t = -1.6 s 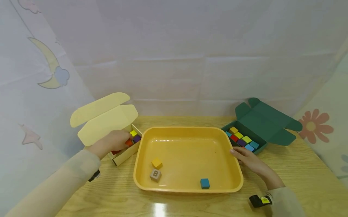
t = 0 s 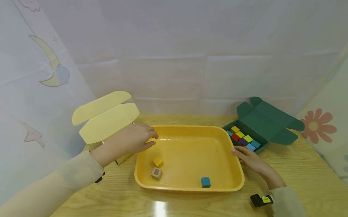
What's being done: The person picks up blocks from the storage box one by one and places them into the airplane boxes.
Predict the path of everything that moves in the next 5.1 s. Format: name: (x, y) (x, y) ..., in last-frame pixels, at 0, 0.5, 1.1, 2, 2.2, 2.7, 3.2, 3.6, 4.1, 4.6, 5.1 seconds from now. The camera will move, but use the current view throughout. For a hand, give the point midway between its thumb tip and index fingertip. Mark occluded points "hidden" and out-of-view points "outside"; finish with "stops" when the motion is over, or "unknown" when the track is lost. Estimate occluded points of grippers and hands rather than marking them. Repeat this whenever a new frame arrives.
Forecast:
blue block: (206, 182) (206, 182) (206, 182) (207, 184) (206, 184) (201, 173) (182, 154) (163, 151) (148, 146) (128, 140) (123, 145)
left hand: (158, 143) (180, 161) (202, 175) (210, 187) (209, 185) (204, 174) (186, 158) (168, 154) (152, 148) (133, 141) (127, 147)

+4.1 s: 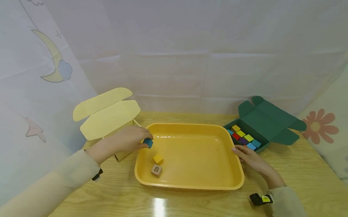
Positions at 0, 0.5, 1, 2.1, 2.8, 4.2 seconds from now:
blue block: (148, 143) (129, 137) (124, 142) stops
left hand: (152, 145) (133, 138) (127, 144) (139, 130) (164, 147) (163, 159)

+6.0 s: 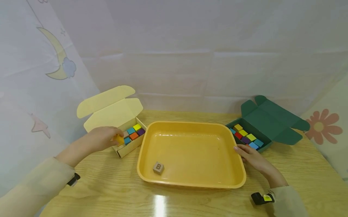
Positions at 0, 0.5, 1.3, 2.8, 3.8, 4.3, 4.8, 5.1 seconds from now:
wooden letter B block: (158, 168) (158, 168) (158, 168) (159, 169) (157, 158) (144, 142) (124, 137) hidden
left hand: (124, 142) (127, 146) (131, 138) (167, 166) (163, 161) (150, 145) (130, 141) unknown

